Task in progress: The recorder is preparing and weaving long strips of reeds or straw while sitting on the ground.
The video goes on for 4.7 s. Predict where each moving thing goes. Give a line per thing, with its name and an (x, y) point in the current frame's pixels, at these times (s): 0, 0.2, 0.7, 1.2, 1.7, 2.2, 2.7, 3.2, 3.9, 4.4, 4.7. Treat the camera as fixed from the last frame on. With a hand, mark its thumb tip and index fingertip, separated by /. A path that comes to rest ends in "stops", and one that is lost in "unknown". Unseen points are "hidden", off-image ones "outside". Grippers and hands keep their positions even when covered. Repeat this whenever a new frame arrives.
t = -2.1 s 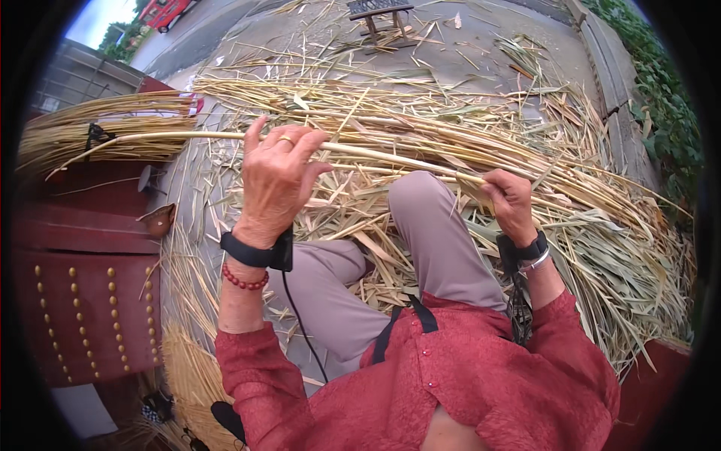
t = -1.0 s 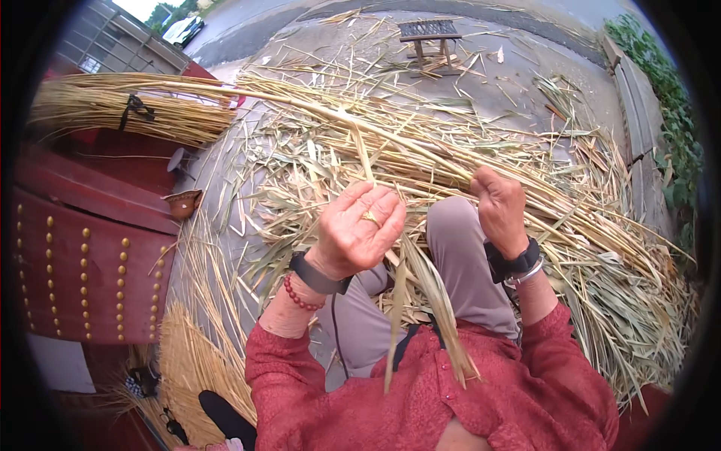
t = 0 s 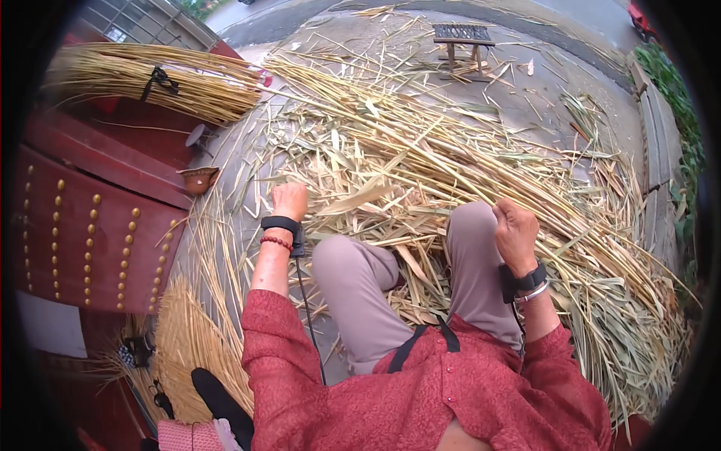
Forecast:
long reed stalk: (417, 156) (420, 167) (495, 185) (514, 186) (520, 220) (527, 214) (537, 205) (536, 206) (529, 207) (541, 215) (538, 211)
long reed leaf: hidden hidden hidden hidden hidden (663, 302) (591, 207) (587, 206) (424, 20) (427, 70) (346, 163)
left hand: (299, 198)/(301, 197) (350, 167)/(351, 151) (408, 132)/(416, 135) (366, 90)/(373, 92) (496, 193)/(498, 184) (498, 202)/(499, 195) (511, 194)/(513, 188) (509, 195)/(513, 189) (390, 112)/(396, 114) (371, 136)/(377, 137) (361, 224)/(368, 226)
right hand: (496, 208)/(497, 210) (489, 211)/(492, 213) (547, 233)/(559, 218) (587, 257)/(594, 249) (562, 237)/(564, 237) (559, 236)/(561, 223) (547, 226)/(549, 224) (553, 211)/(556, 213) (548, 225)/(552, 222) (594, 246)/(589, 246) (608, 250)/(604, 247)

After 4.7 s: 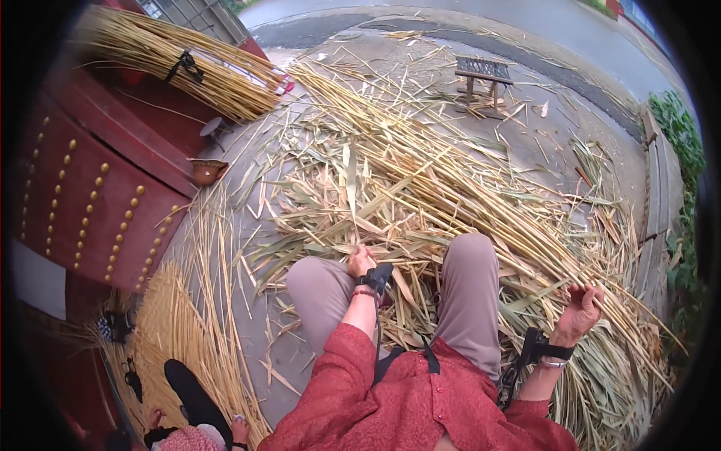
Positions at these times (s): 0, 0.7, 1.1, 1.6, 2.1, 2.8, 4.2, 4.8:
long reed stalk: (530, 248) (492, 213) (519, 211) (537, 240) (543, 231) (554, 249) (514, 247) (527, 247)
long reed leaf: hidden hidden (628, 351) (611, 375) (614, 340) (629, 231) hidden hidden
long reed leaf: hidden hidden hidden hidden hidden hidden (600, 378) (617, 343)
left hand: (358, 241)/(364, 244) (444, 213)/(445, 202) (483, 205)/(490, 192) (517, 220)/(523, 215) (498, 191)/(502, 187) (545, 193)/(546, 190) (488, 221)/(489, 216) (421, 158)/(423, 153)
right hand: (594, 290)/(590, 287) (542, 233)/(537, 230) (540, 222)/(531, 216) (532, 233)/(528, 223) (574, 270)/(579, 261) (569, 262)/(568, 263) (534, 278)/(538, 276) (541, 262)/(541, 261)

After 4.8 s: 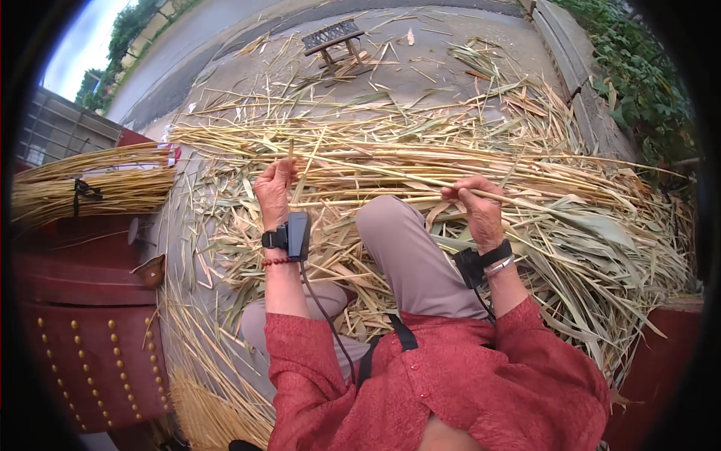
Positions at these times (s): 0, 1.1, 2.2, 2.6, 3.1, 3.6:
long reed stalk: (434, 183) (443, 175) (409, 176) (409, 170) (411, 172) (400, 173)
long reed leaf: (591, 223) (539, 220) (200, 232) hidden hidden hidden
long reed leaf: hidden hidden (550, 221) (550, 215) (525, 228) (544, 226)
left hand: (285, 163)/(286, 157) (420, 177)/(425, 168) (259, 245)/(258, 249) (300, 210)/(288, 205) (367, 171)/(372, 164) (371, 180)/(373, 163)
right hand: (458, 187)/(457, 187) (454, 175)/(458, 175) (430, 175)/(433, 174) (421, 170)/(418, 165) (453, 174)/(453, 161) (442, 186)/(440, 176)

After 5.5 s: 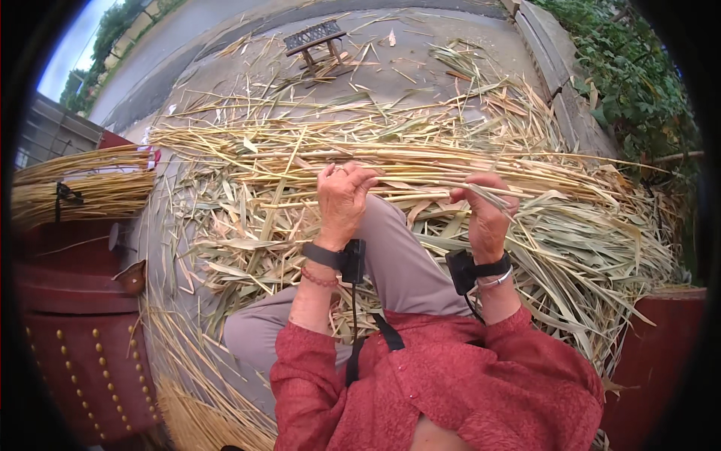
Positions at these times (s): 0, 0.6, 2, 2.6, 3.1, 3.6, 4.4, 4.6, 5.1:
long reed stalk: (411, 180) (406, 179) (358, 155) (328, 89) hidden hidden hidden hidden hidden
long reed stalk: hidden hidden hidden hidden hidden (416, 198) (411, 194) (399, 191) (273, 180)
left hand: (371, 178)/(375, 176) (362, 182)/(361, 176) (343, 275)/(347, 278) (354, 278)/(354, 278) (357, 291)/(355, 292) (360, 303)/(355, 295) (362, 300)/(359, 295) (357, 295)/(353, 290) (261, 205)/(264, 199)
right hand: (463, 187)/(467, 180) (477, 187)/(480, 180) (442, 149)/(437, 148) (396, 72)/(389, 74) (433, 138)/(449, 129) (442, 199)/(442, 195) (432, 194)/(432, 194) (417, 192)/(418, 192) (312, 182)/(318, 183)

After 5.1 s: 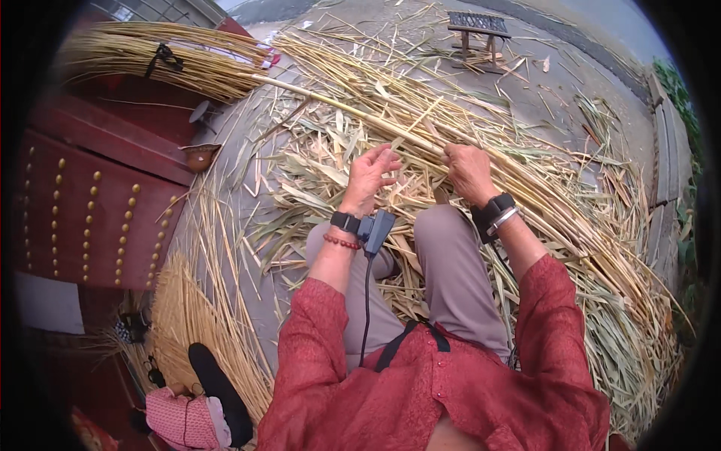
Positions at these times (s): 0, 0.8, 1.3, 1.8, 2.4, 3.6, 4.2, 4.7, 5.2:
long reed stalk: (411, 136) (412, 162) (405, 162) (410, 156) (411, 156) (359, 151) (334, 157) (311, 170) (363, 161)
dry brown reed sheath: (282, 122) (249, 127) (230, 130) (248, 129) (259, 132) (233, 97) (200, 111) (170, 135) (226, 154)
left hand: (390, 153)/(392, 148) (354, 110)/(365, 131) (325, 125)/(350, 122) (358, 134)/(368, 121) (368, 137)/(370, 138) (236, 100)/(241, 96) (190, 109)/(203, 109) (167, 129)/(177, 131) (219, 140)/(231, 144)
right hand: (447, 159)/(452, 163) (480, 194)/(485, 203) (486, 198)/(491, 213) (486, 193)/(490, 205) (484, 192)/(488, 197) (466, 204)/(476, 205) (437, 196)/(449, 207) (432, 215)/(443, 235) (438, 198)/(445, 204)

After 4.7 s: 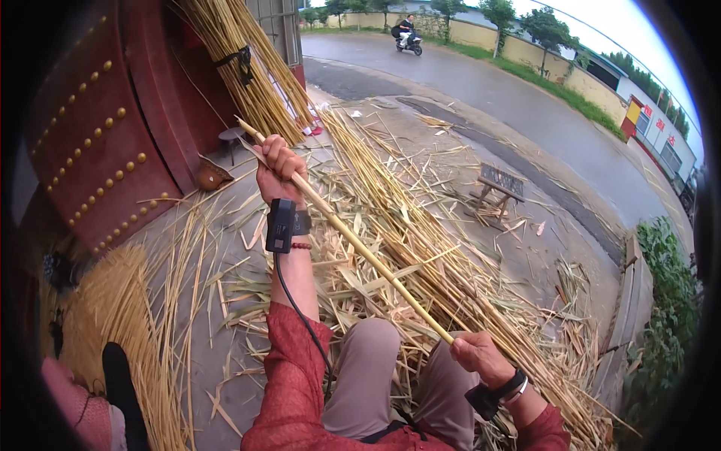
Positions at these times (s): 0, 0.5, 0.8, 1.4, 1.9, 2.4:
long reed stalk: (389, 276) (406, 280) (427, 257) (470, 312) (473, 313) (462, 308)
dry brown reed sheath: (254, 152) (275, 205) hidden hidden hidden hidden
left hand: (254, 145)/(262, 154) (277, 187)/(284, 199) (312, 245)/(317, 231) (439, 265)/(445, 277) (399, 218)/(408, 230) (441, 281)/(433, 278)
right hand: (455, 340)/(456, 357) (457, 328)/(458, 334) (474, 314)/(475, 311) (504, 347)/(506, 342) (528, 376)/(528, 377) (490, 340)/(494, 346)

